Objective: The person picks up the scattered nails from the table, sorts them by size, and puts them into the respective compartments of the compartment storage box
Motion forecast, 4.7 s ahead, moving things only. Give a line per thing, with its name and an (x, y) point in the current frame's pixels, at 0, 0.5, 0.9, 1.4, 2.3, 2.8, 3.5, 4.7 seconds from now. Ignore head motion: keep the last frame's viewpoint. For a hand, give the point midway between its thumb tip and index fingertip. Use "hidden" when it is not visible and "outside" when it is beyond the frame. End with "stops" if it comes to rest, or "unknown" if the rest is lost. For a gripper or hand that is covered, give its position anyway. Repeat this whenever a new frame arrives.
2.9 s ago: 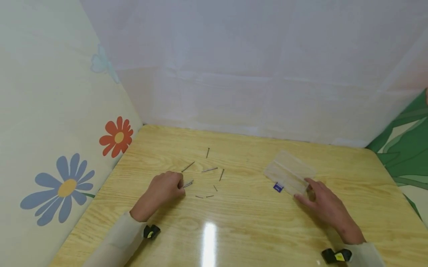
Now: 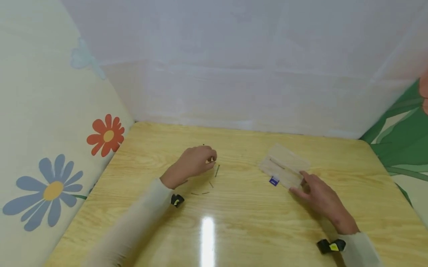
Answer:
long dark nail: (204, 166) (204, 166) (204, 166) (207, 165) (207, 164) (221, 159) (262, 163) (272, 162)
left hand: (208, 163) (186, 167) (192, 167) (190, 168) (188, 168) (203, 161) (244, 162) (259, 162)

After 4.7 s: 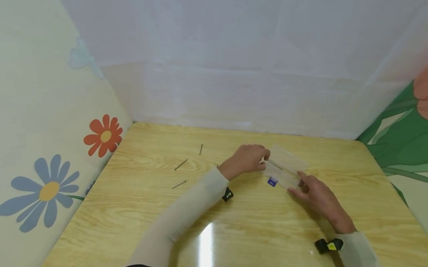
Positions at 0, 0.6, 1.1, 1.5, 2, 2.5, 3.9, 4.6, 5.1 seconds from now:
long dark nail: (181, 165) (181, 165) (181, 165) (181, 165) (182, 164) (184, 166) (225, 160) (261, 161) (273, 161)
left hand: (257, 162) (223, 163) (191, 162) (172, 164) (168, 168) (168, 170) (209, 161) (243, 159) (256, 158)

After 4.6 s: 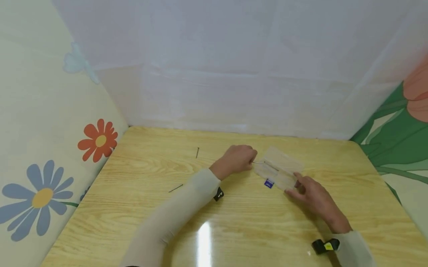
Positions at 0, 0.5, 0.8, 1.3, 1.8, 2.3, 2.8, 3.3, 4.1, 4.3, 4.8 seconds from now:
long dark nail: (257, 163) (269, 162) (271, 166) stops
long dark nail: hidden hidden hidden hidden hidden hidden hidden (177, 187) (178, 188) (179, 187) (188, 184)
left hand: (240, 162) (253, 160) (260, 158) (248, 161) (219, 168) (189, 175) (170, 185) (164, 190) (162, 192) (162, 191) (174, 188)

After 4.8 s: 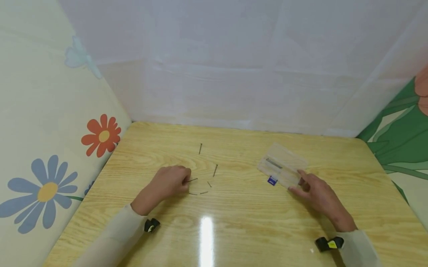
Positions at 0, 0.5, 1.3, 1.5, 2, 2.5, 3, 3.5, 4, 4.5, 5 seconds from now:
long dark nail: (191, 180) (217, 175) (253, 167) (261, 165) (273, 162) stops
left hand: (176, 183) (202, 177) (237, 166) (245, 163) (255, 162) (233, 160) (208, 165) (201, 174) stops

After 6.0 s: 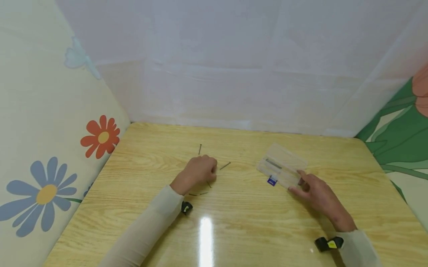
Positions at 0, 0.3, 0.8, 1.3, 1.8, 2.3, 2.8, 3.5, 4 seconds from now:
medium dark nail: (225, 165) (225, 165) (228, 164) (228, 166) (229, 166) (236, 166) (255, 164) (271, 166) (267, 171)
left hand: (201, 174) (208, 170) (213, 166) (215, 167) (217, 168) (224, 166) (240, 165) (259, 165) (252, 162)

